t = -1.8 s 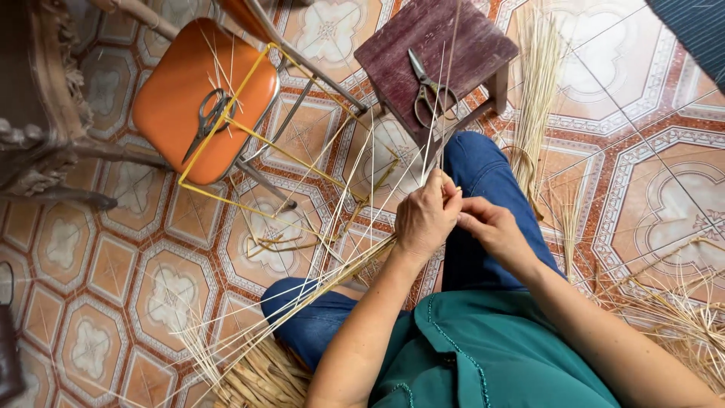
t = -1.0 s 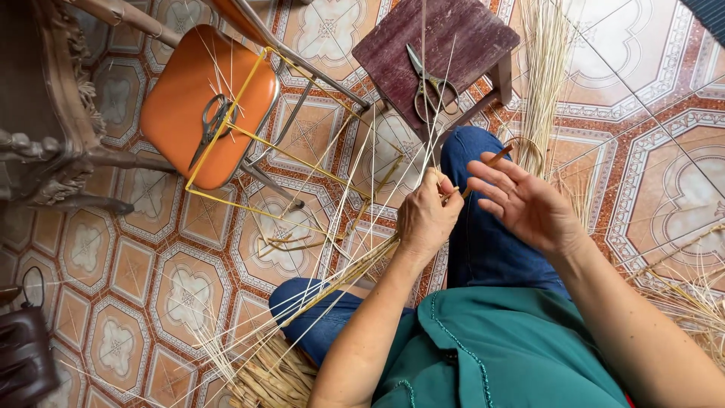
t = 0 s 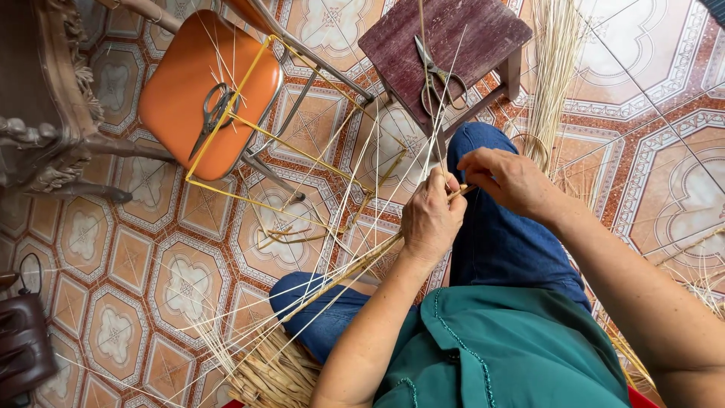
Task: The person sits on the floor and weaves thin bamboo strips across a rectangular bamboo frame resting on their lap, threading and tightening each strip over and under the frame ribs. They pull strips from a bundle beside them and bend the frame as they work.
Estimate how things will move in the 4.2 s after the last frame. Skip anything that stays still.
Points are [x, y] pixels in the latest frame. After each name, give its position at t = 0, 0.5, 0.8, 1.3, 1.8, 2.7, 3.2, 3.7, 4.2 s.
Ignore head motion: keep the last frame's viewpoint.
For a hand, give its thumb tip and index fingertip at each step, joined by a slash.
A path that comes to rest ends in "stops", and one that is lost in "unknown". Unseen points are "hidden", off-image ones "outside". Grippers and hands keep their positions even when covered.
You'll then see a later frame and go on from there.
yellow rectangular frame with thin bamboo strips attached: [323, 179] [322, 180] [322, 180] [321, 181] [322, 181] [322, 189] [328, 165] [322, 156] [333, 179]
left hand: [458, 191]/[449, 181] [458, 190]/[450, 183] [457, 192]/[450, 184] [461, 192]/[451, 183] [461, 191]/[451, 182] [469, 199]/[461, 183] [454, 167]/[452, 170] [407, 188]/[395, 178] [357, 230]/[340, 205]
right hand: [469, 177]/[464, 169] [466, 178]/[466, 166] [466, 183]/[461, 181] [469, 186]/[465, 180] [471, 195]/[479, 186] [489, 183]/[491, 180] [471, 180]/[466, 171] [427, 165]/[418, 168] [486, 153]/[475, 161]

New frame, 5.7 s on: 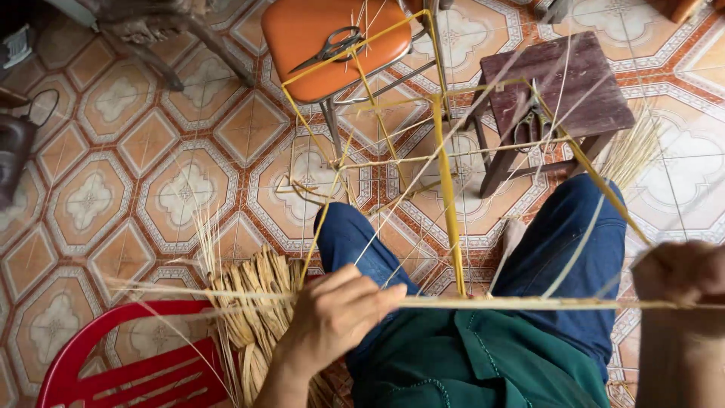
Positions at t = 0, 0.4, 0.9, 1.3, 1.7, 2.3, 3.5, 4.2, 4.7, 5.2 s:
yellow rectangular frame with thin bamboo strips attached: [425, 164] [423, 186] [434, 182] [436, 181] [442, 184] [433, 184] [423, 179] [428, 172] stops
left hand: [397, 305]/[403, 288] [404, 314]/[408, 299] [402, 296]/[408, 279] [479, 354]/[485, 330] [507, 311]/[509, 311] [541, 280]/[540, 279] [534, 263]/[532, 268] [502, 253]/[505, 257] [505, 254]/[509, 256] [483, 241]/[489, 245]
right hand: outside/[705, 274] [651, 270]/[636, 295] [619, 278]/[602, 269] [621, 331]/[619, 307] [599, 307]/[603, 279] [545, 297]/[545, 287] [536, 273]/[541, 278] [615, 294]/[602, 294] [615, 318]/[603, 314] [598, 313]/[596, 312]

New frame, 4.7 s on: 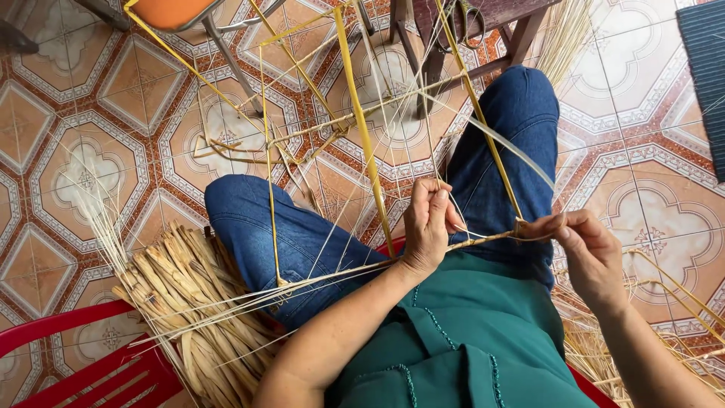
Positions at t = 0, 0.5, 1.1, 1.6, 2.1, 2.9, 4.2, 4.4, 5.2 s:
left hand: [444, 189]/[450, 189] [420, 180]/[428, 183] [443, 150]/[447, 155] [443, 143]/[446, 147] [410, 156]/[417, 158] [461, 115]/[461, 124] [470, 126]/[455, 108] [448, 271]/[429, 262] [431, 244]/[432, 244]
right hand: [562, 230]/[551, 228] [546, 229]/[544, 227] [501, 212]/[498, 204] [520, 202]/[512, 200] [511, 212]/[509, 215] [507, 208]/[497, 184] [481, 178]/[470, 182] [481, 182]/[476, 186] [477, 187]/[468, 191]

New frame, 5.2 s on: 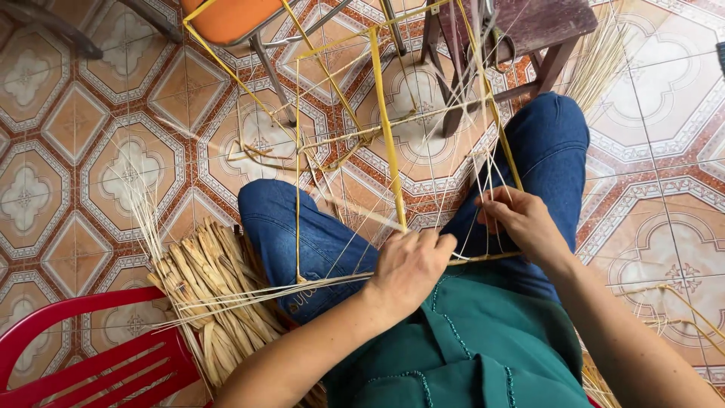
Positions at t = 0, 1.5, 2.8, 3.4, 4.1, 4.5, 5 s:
yellow rectangular frame with thin bamboo strips attached: [376, 127] [370, 116] [375, 125] [372, 105] [375, 121] [372, 118] [369, 102]
left hand: [437, 250]/[438, 250] [427, 203]/[428, 208] [452, 144]/[454, 151] [367, 122]/[374, 126] [453, 112]/[452, 122] [453, 96]/[457, 102] [472, 53]/[467, 44]
right hand: [487, 200]/[478, 204] [491, 201]/[491, 207] [509, 191]/[495, 200] [479, 206]/[474, 220] [515, 173]/[497, 188] [506, 159]/[487, 169] [475, 159]/[465, 178]

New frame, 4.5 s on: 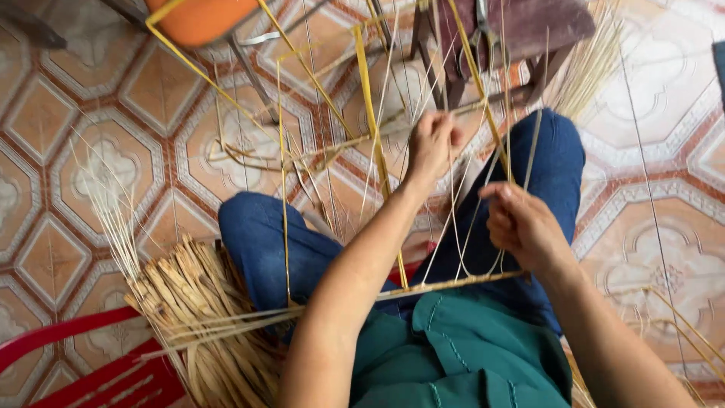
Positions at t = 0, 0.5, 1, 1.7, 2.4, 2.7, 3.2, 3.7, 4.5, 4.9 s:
left hand: [451, 117]/[455, 122] [475, 91]/[469, 80] [492, 273]/[470, 254] [482, 242]/[468, 226] [411, 285]/[409, 270] [406, 282]/[411, 277] [405, 290]/[408, 287] [441, 260]/[438, 261] [438, 230]/[438, 221] [429, 221]/[418, 208]
right hand: [504, 191]/[484, 200] [472, 191]/[461, 208] [498, 177]/[481, 192] [496, 227]/[487, 204] [488, 238]/[477, 239] [484, 249]/[477, 245] [487, 258]/[487, 253] [492, 255]/[477, 238] [465, 219]/[453, 225] [438, 248]/[435, 248]

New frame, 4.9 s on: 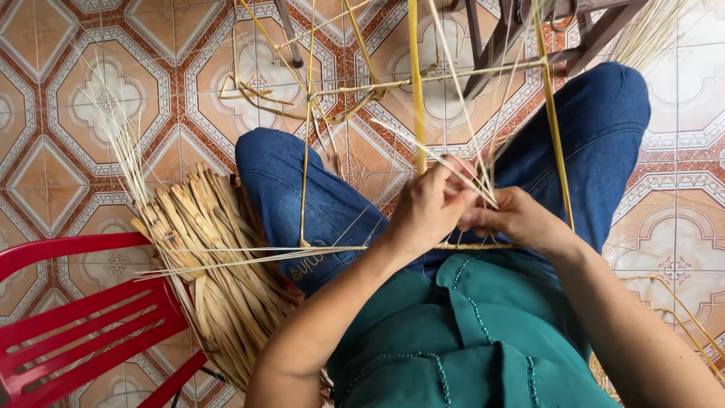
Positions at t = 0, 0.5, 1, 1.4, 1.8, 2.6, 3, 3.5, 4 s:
left hand: [471, 190]/[461, 175] [397, 258]/[393, 256] [422, 234]/[429, 227] [429, 215]/[423, 196] [437, 219]/[431, 205] [411, 200]/[411, 195] [446, 222]/[442, 220] [424, 198]/[422, 204] [412, 208]/[426, 215]
right hand: [468, 221]/[462, 222] [482, 207]/[475, 225] [472, 208]/[459, 216] [470, 206]/[461, 209] [468, 197]/[464, 193] [476, 181]/[470, 187] [474, 179]/[471, 184] [472, 176]/[469, 178] [483, 181]/[475, 180]

